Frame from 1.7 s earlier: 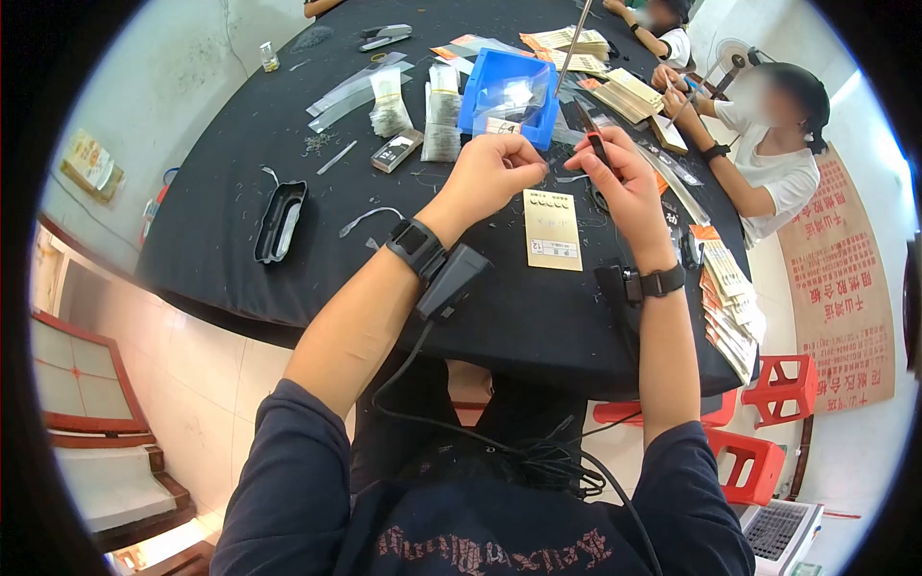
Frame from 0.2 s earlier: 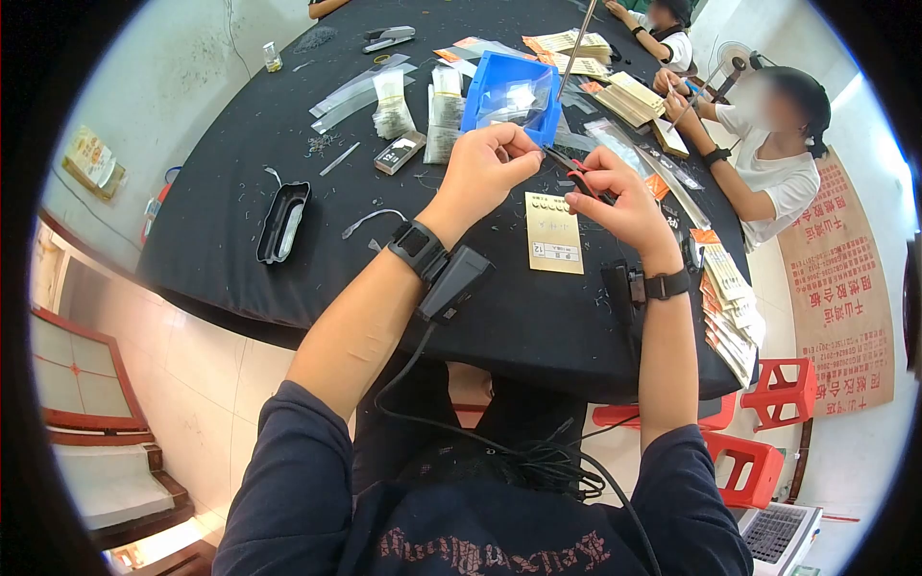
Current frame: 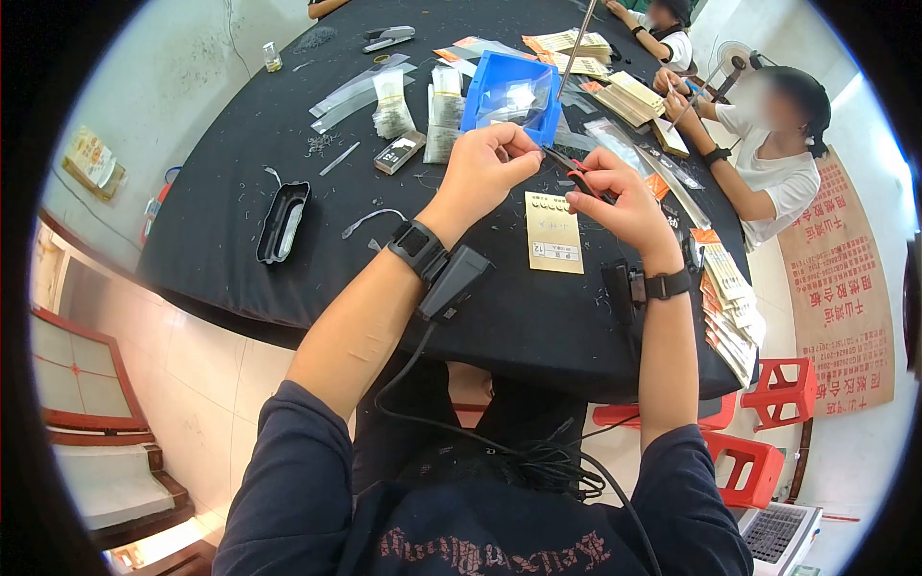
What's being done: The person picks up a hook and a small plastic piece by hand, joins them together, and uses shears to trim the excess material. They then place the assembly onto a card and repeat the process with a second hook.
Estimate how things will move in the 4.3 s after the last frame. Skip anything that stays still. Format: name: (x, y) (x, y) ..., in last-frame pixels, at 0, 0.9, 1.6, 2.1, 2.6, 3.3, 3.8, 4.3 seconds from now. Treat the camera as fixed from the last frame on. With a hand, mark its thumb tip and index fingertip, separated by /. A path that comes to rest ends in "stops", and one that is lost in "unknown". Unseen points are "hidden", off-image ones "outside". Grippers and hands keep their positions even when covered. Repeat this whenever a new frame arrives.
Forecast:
red-handled pliers: (575, 170) (576, 172) (582, 184) (587, 188) (586, 187) (583, 187) (582, 183) (583, 162)
right hand: (571, 202)/(578, 200) (582, 191)/(593, 206) (595, 187)/(595, 222) (603, 177)/(630, 215) (603, 173)/(632, 213) (600, 174)/(629, 213) (599, 175)/(625, 214) (606, 171)/(609, 205)

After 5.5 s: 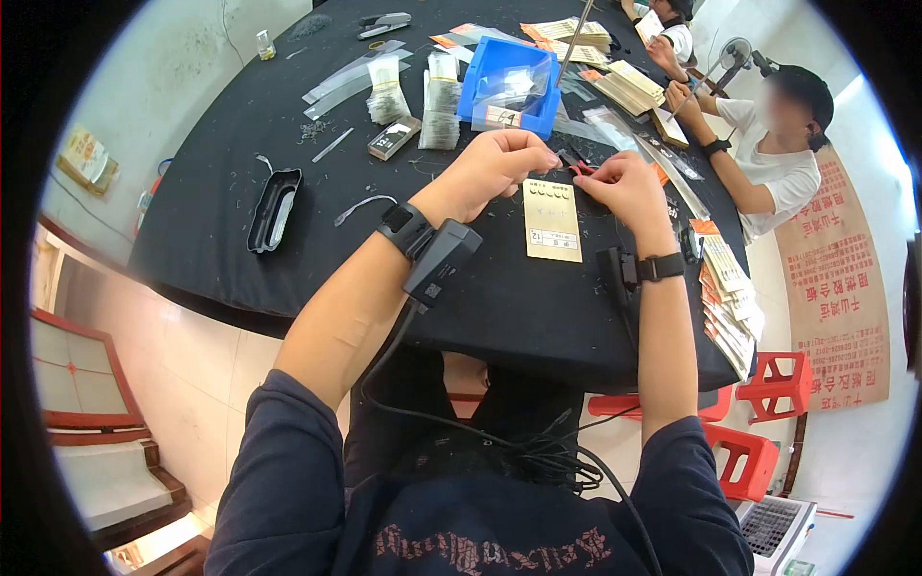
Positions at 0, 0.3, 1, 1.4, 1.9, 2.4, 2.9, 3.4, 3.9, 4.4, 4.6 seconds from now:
left hand: (553, 157)/(552, 163) (556, 166)/(551, 175) (552, 178)/(554, 183) (552, 180)/(552, 186) (550, 183)/(551, 192) (554, 170)/(554, 178) (557, 169)/(558, 178) (558, 168)/(556, 177) (554, 166)/(551, 172) stops
right hand: (584, 179)/(599, 180) (580, 162)/(577, 150) (570, 177)/(569, 163) (569, 177)/(569, 169) (568, 176)/(571, 171) (572, 173)/(570, 162) (571, 175)/(576, 166) (571, 173)/(579, 166) (626, 175)/(627, 171) (599, 189)/(619, 187) (599, 192)/(619, 188)

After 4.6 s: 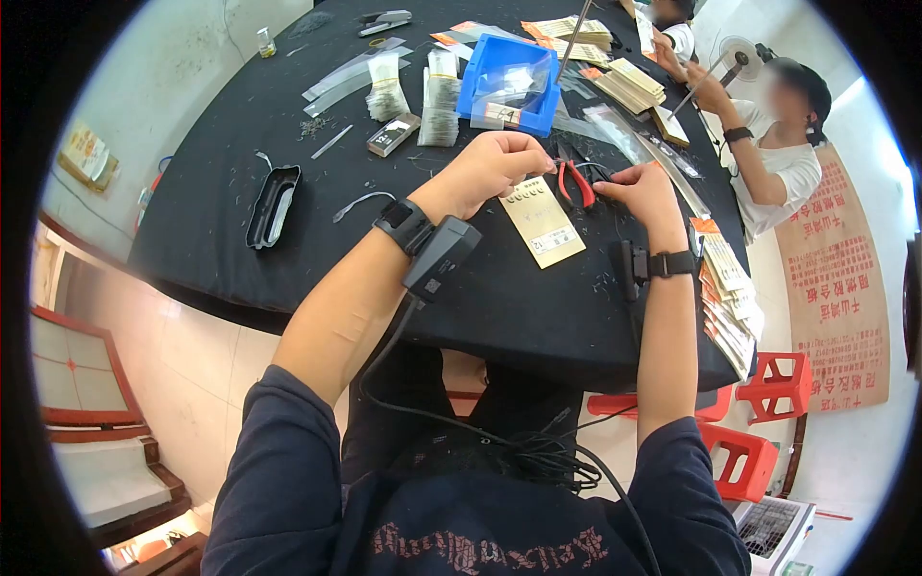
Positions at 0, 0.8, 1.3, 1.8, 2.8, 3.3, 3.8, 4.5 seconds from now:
black scissors: (604, 183) (618, 140) (627, 138) (629, 141) (639, 136) (636, 148) (635, 154) (636, 157)
small fishing hook with line: (555, 167) (548, 141) (557, 149) (560, 152) (558, 148) (564, 159) (564, 162) (566, 167)
left hand: (549, 162)/(548, 169) (540, 146)/(535, 147) (552, 151)/(548, 158) (557, 155)/(549, 163) (553, 149)/(547, 157) (560, 162)/(553, 169) (562, 165)/(552, 172) (564, 172)/(561, 180)
right hand: (598, 190)/(619, 186) (604, 144)/(595, 153) (581, 149)/(602, 118) (575, 152)/(597, 120) (588, 145)/(608, 120) (578, 156)/(603, 122) (576, 159)/(604, 124) (577, 164)/(604, 125)

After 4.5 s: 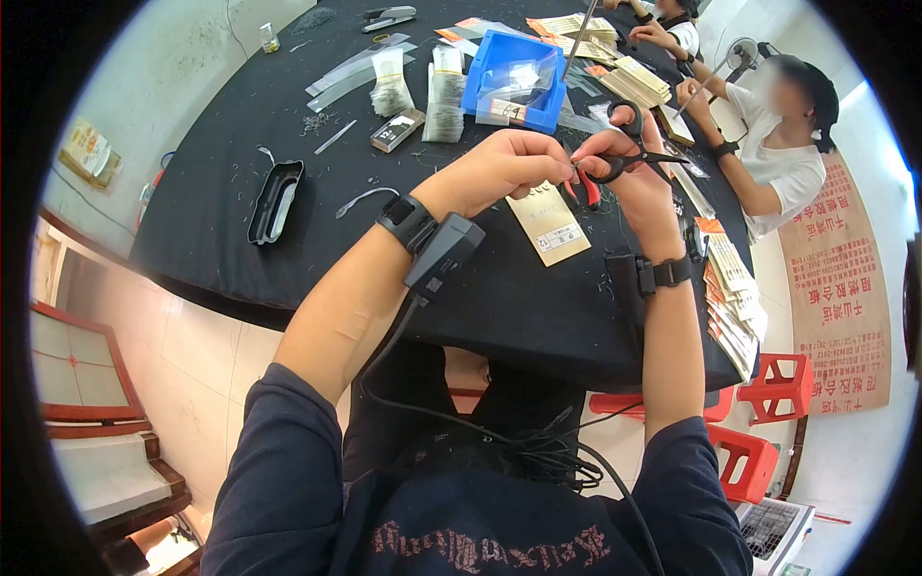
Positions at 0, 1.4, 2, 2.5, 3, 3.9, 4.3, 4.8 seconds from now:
black scissors: (643, 156) (626, 159) (612, 166) (605, 142) (584, 156) stops
small fishing hook with line: (572, 164) (565, 158) (562, 163) (552, 140) (543, 123) stops
left hand: (571, 169)/(567, 177) (561, 166)/(557, 170) (562, 174)/(550, 178) (546, 146)/(541, 148) (538, 128)/(535, 131) stops
right hand: (583, 161)/(610, 122) (578, 165)/(604, 127) (573, 165)/(599, 132) (581, 149)/(612, 136) (591, 177)/(607, 173) stops

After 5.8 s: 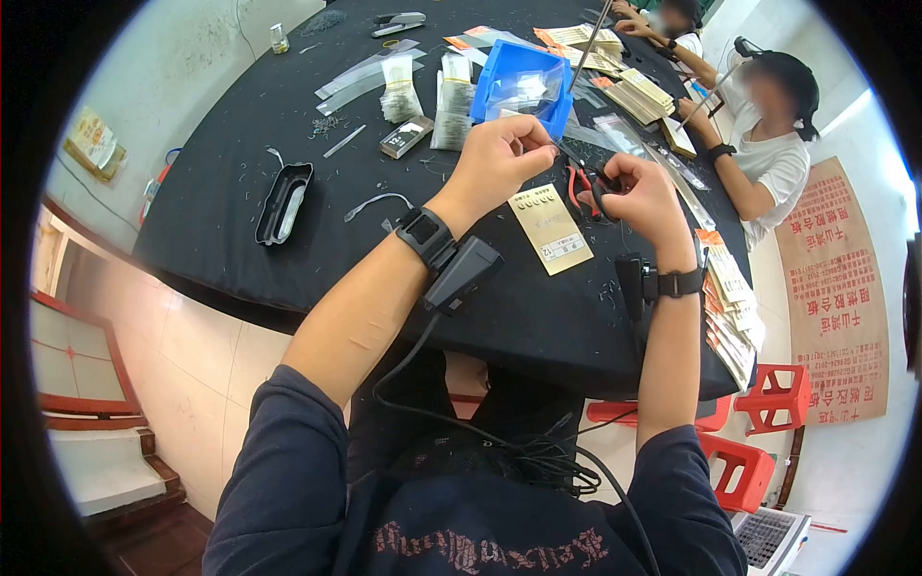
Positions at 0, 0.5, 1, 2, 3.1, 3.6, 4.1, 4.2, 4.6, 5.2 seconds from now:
black scissors: (586, 170) (587, 170) (587, 170) (606, 157) (620, 185) (619, 185) (609, 187) (609, 187) (607, 198) (607, 198)
small fishing hook with line: (556, 147) (557, 147) (557, 147) (559, 149) (560, 153) (561, 156) (565, 159) (565, 160) (566, 160) (577, 169)
left hand: (550, 152)/(544, 155) (552, 154)/(545, 156) (552, 154)/(545, 156) (550, 147)/(551, 151) (552, 152)/(551, 157) (553, 153)/(554, 157) (558, 156)/(559, 163) (557, 155)/(558, 162) (558, 154)/(558, 162) (570, 167)/(567, 177)
right hand: (605, 197)/(611, 189) (606, 197)/(615, 189) (606, 196)/(618, 190) (596, 177)/(623, 179) (611, 188)/(622, 192) (612, 194)/(630, 191) (613, 197)/(626, 185) (612, 197)/(626, 182) (610, 187)/(623, 176) (586, 170)/(583, 166)

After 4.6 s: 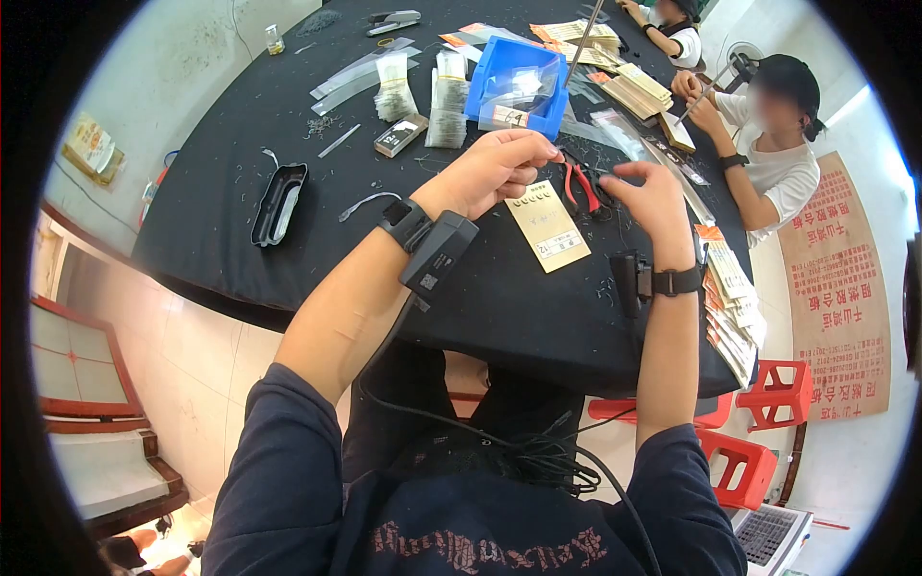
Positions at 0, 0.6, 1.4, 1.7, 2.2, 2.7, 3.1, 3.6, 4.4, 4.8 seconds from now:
tan hook card: (546, 226) (546, 226) (546, 226) (546, 226) (545, 226) (558, 212) (569, 155) (558, 164) (560, 166) (557, 176)
small fishing hook with line: (560, 156) (572, 165) (576, 159) (576, 163) (556, 141) (543, 122) hidden hidden hidden hidden
left hand: (552, 149)/(553, 158) (564, 163)/(562, 173) (563, 160)/(564, 158) (569, 168)/(570, 168) (545, 133)/(553, 141) (530, 118)/(539, 117) (531, 121)/(540, 122) (542, 132)/(543, 132) (546, 136)/(541, 138) (553, 148)/(543, 148)
right hand: (607, 182)/(621, 171) (581, 166)/(578, 161) (592, 169)/(593, 159) (588, 167)/(588, 158) (552, 219)/(553, 180) (572, 196)/(581, 174) (596, 155)/(600, 142) (576, 161)/(584, 147) (578, 159)/(584, 145) (583, 148)/(576, 147)

